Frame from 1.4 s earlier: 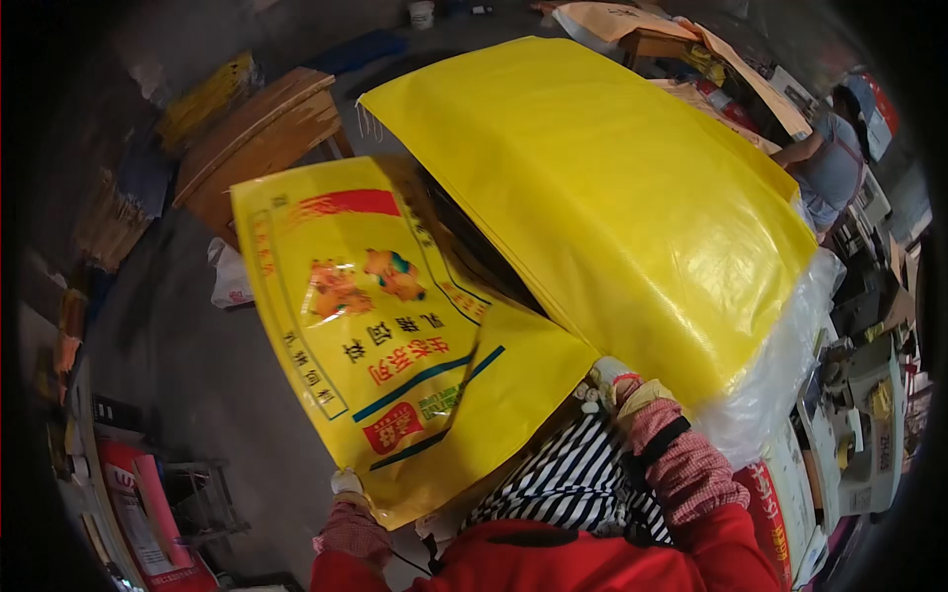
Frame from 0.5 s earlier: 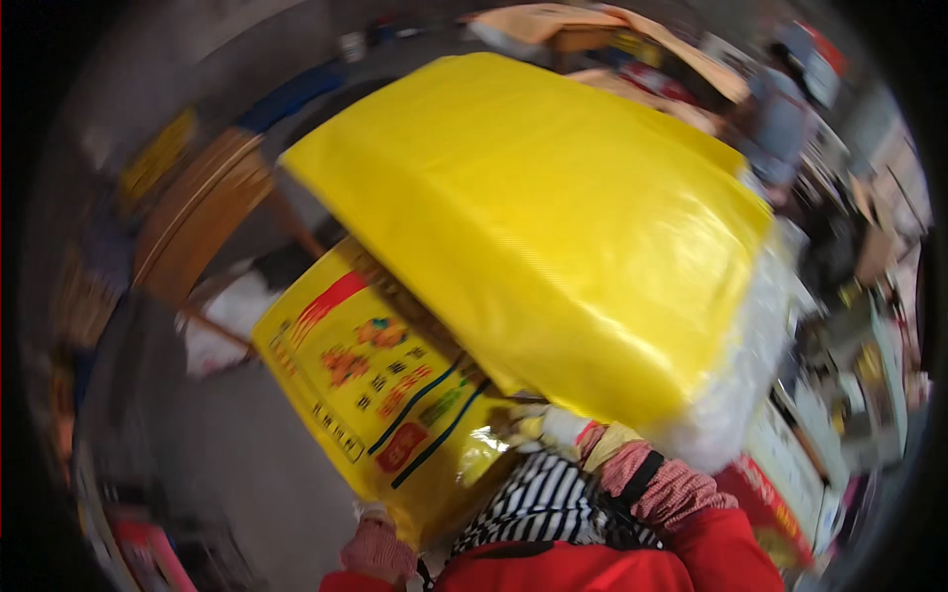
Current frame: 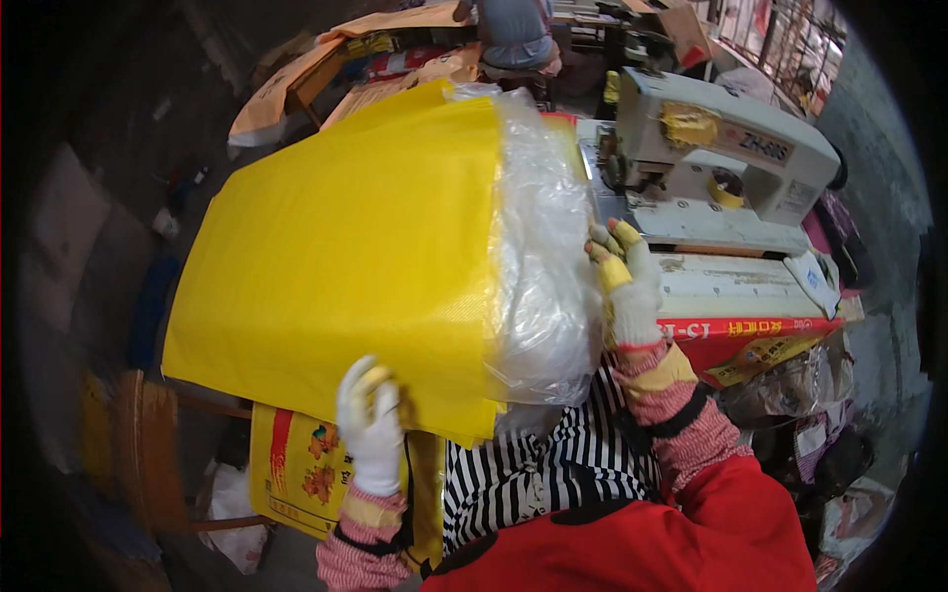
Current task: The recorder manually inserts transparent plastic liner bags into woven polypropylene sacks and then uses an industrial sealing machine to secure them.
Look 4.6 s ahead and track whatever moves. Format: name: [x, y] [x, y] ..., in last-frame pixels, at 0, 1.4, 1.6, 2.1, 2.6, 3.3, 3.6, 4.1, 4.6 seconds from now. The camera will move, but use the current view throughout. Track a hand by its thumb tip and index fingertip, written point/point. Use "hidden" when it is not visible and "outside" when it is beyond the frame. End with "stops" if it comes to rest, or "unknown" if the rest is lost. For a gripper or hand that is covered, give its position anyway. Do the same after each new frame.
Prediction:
yellow woven sack with clear liner: [363, 259] [337, 256] [348, 242] [345, 260] [348, 254] [336, 278] [350, 277] [363, 251] [390, 267]
left hand: [385, 389]/[380, 375] [424, 444]/[407, 440] [438, 429]/[419, 427] [359, 350]/[372, 352] [431, 444]/[410, 441] [514, 210]/[511, 208] [439, 114]/[436, 97] outside [493, 1]/[470, 2]
right hand: [600, 242]/[602, 219] [440, 209]/[438, 217] [507, 133]/[518, 133] [365, 309]/[373, 299] [473, 187]/[471, 205] [371, 273]/[377, 256] [384, 256]/[381, 235] [456, 463]/[444, 446] [617, 267]/[676, 227]

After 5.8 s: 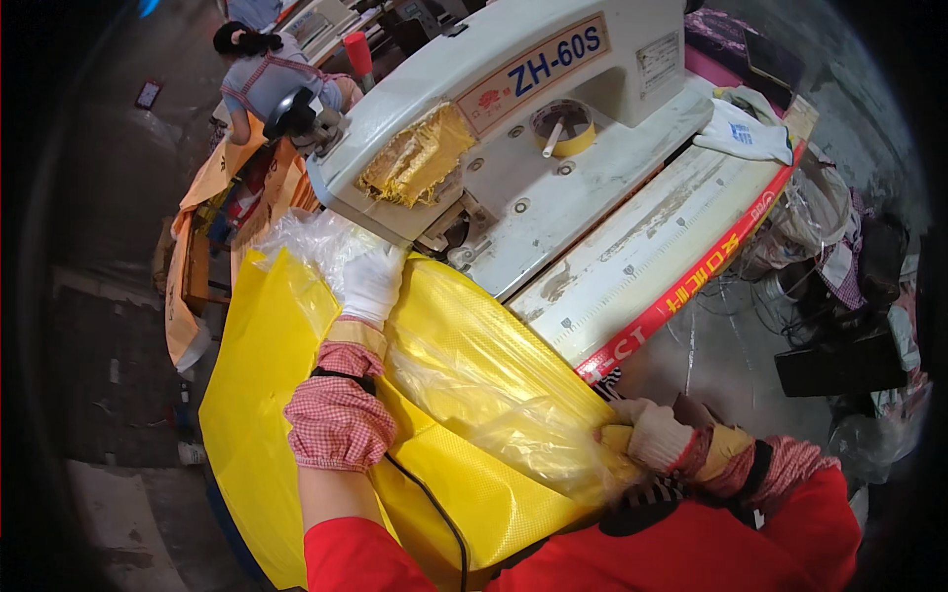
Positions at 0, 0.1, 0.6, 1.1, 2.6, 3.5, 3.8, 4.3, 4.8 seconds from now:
yellow woven sack with clear liner: [467, 414] [464, 406] [456, 414] [420, 390] [395, 407] [356, 325] [356, 372] [378, 316] [280, 263]
left hand: [389, 260]/[395, 246] [392, 250]/[400, 237] [431, 285]/[428, 275] [321, 178]/[324, 166] outside/[544, 587] [563, 549]/[524, 520] outside/[546, 591] [472, 527]/[459, 517] [414, 322]/[405, 324]
right hand: [596, 438]/[583, 424] [600, 430]/[586, 412] [598, 463]/[590, 419] [464, 322]/[464, 308] [470, 357]/[456, 329] [508, 313]/[498, 306] [498, 320]/[485, 313] [466, 339]/[465, 338] [428, 317]/[417, 290]

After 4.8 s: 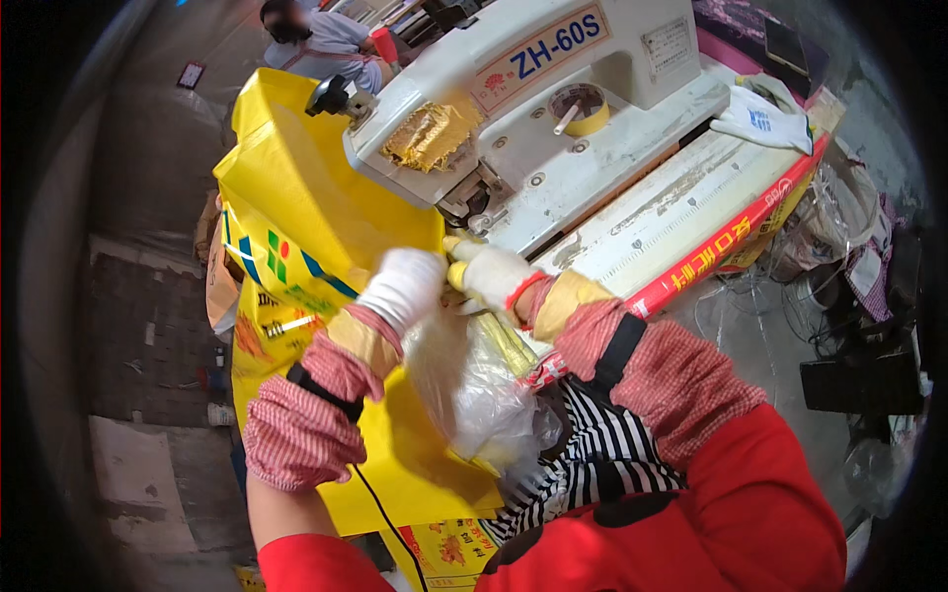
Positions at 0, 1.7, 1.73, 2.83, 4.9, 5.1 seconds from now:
yellow woven sack with clear liner: [318, 222] [375, 577] [378, 583] [464, 548] [446, 566] [446, 566]
yellow woven sack with clear liner: [400, 466] [400, 466] [400, 466] [400, 466] [302, 465] [293, 456]
left hand: [435, 281]/[427, 283] outside outside [570, 568]/[574, 569] [349, 486]/[353, 485] [353, 489]/[354, 488]
right hand: [448, 277]/[442, 253] [434, 477]/[436, 471] [429, 489]/[432, 484] [481, 471]/[483, 457] [503, 485]/[498, 478] [449, 491]/[438, 474]

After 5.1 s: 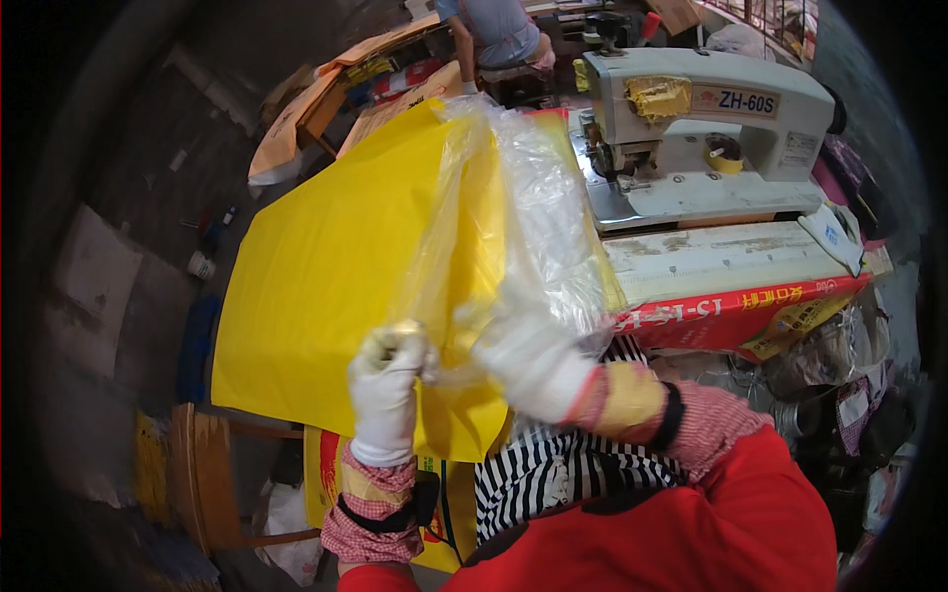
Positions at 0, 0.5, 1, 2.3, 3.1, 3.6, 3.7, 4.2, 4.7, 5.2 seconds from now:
yellow woven sack with clear liner: [355, 274] [371, 264] [392, 253] [448, 253] [489, 268] [472, 282] [460, 322] [589, 291] [588, 275] [545, 272]
left hand: [413, 337]/[412, 338] [437, 515]/[443, 507] [481, 210]/[479, 177] [439, 23]/[437, 22] [448, 33]/[431, 36] [424, 24]/[411, 37] [434, 38]/[424, 38] [566, 166]/[575, 155] [578, 187]/[581, 179] [546, 69]/[543, 69]
right hand: [497, 392]/[489, 372] [480, 210]/[469, 209] [448, 228]/[464, 214] [472, 450]/[469, 457] [620, 264]/[622, 226] [553, 281]/[546, 269] [517, 279]/[510, 266] [661, 374]/[648, 364] [671, 392]/[664, 360] [607, 240]/[603, 229]

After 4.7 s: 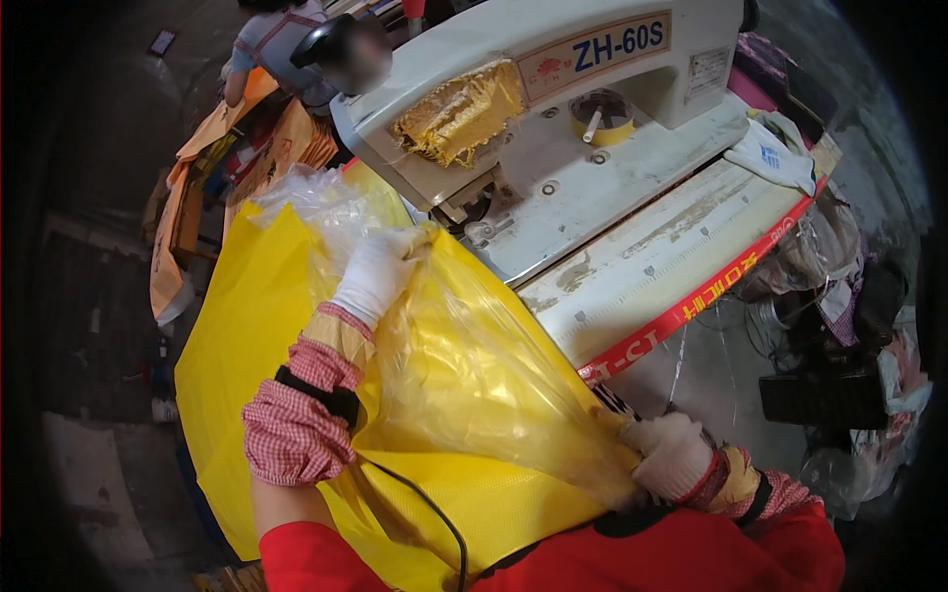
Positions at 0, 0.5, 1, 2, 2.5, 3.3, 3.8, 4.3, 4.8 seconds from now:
yellow woven sack with clear liner: [467, 414] [432, 378] [419, 395] [393, 402] [399, 389] [362, 342] [368, 359] [378, 344] [392, 350]
left hand: [429, 248]/[430, 234] [341, 106]/[342, 105] [515, 334]/[498, 295] outside outside/[541, 586] [543, 574]/[522, 570] [573, 558]/[555, 550] [583, 522]/[577, 511] [500, 557]/[508, 543]
right hand: [623, 453]/[605, 417] [481, 328]/[472, 314] [452, 262]/[451, 256] [448, 304]/[459, 297] [474, 327]/[474, 294] [512, 300]/[507, 311] [460, 292]/[442, 291] [498, 296]/[481, 299] [468, 335]/[468, 318]

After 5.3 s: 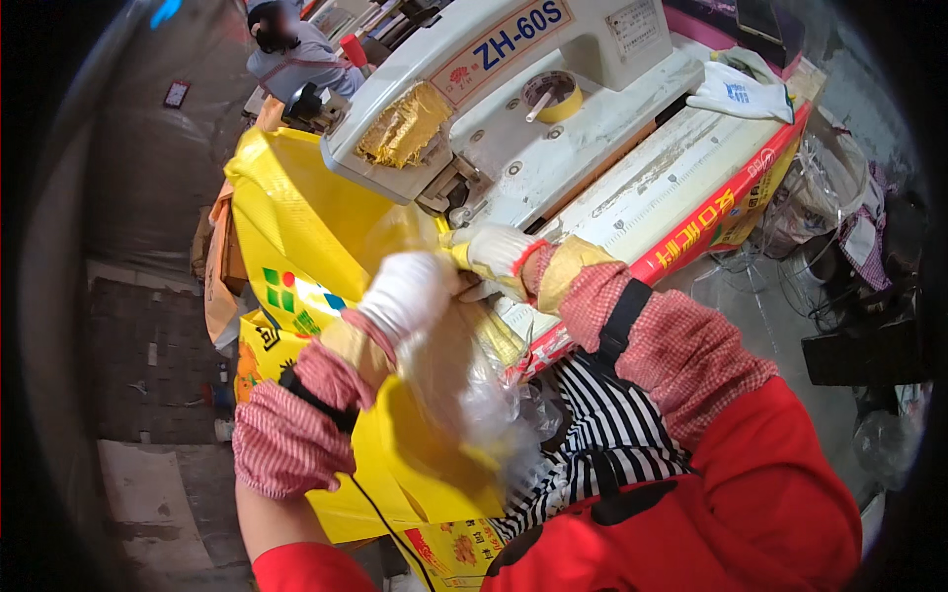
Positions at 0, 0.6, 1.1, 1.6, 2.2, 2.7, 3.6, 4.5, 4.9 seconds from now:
yellow woven sack with clear liner: [326, 244] [222, 348] [272, 494] [335, 513] outside [456, 569] [472, 547] [393, 579] [393, 579]
yellow woven sack with clear liner: [400, 474] [400, 474] [400, 474] [400, 474] [400, 474] [400, 474] [400, 474] [326, 411] [334, 418]
left hand: [443, 287]/[437, 287] [200, 446]/[194, 433] [373, 516]/[379, 492] outside/[359, 581] outside outside/[586, 587] [545, 585]/outside [393, 422]/[400, 414] [303, 461]/[307, 451]
right hand: [439, 267]/[430, 263] [407, 355]/[412, 342] [448, 516]/[446, 498] [382, 404]/[376, 430] [382, 570]/[387, 573] [461, 437]/[469, 437] [478, 510]/[481, 510] [474, 353]/[450, 331] [465, 529]/[458, 525]

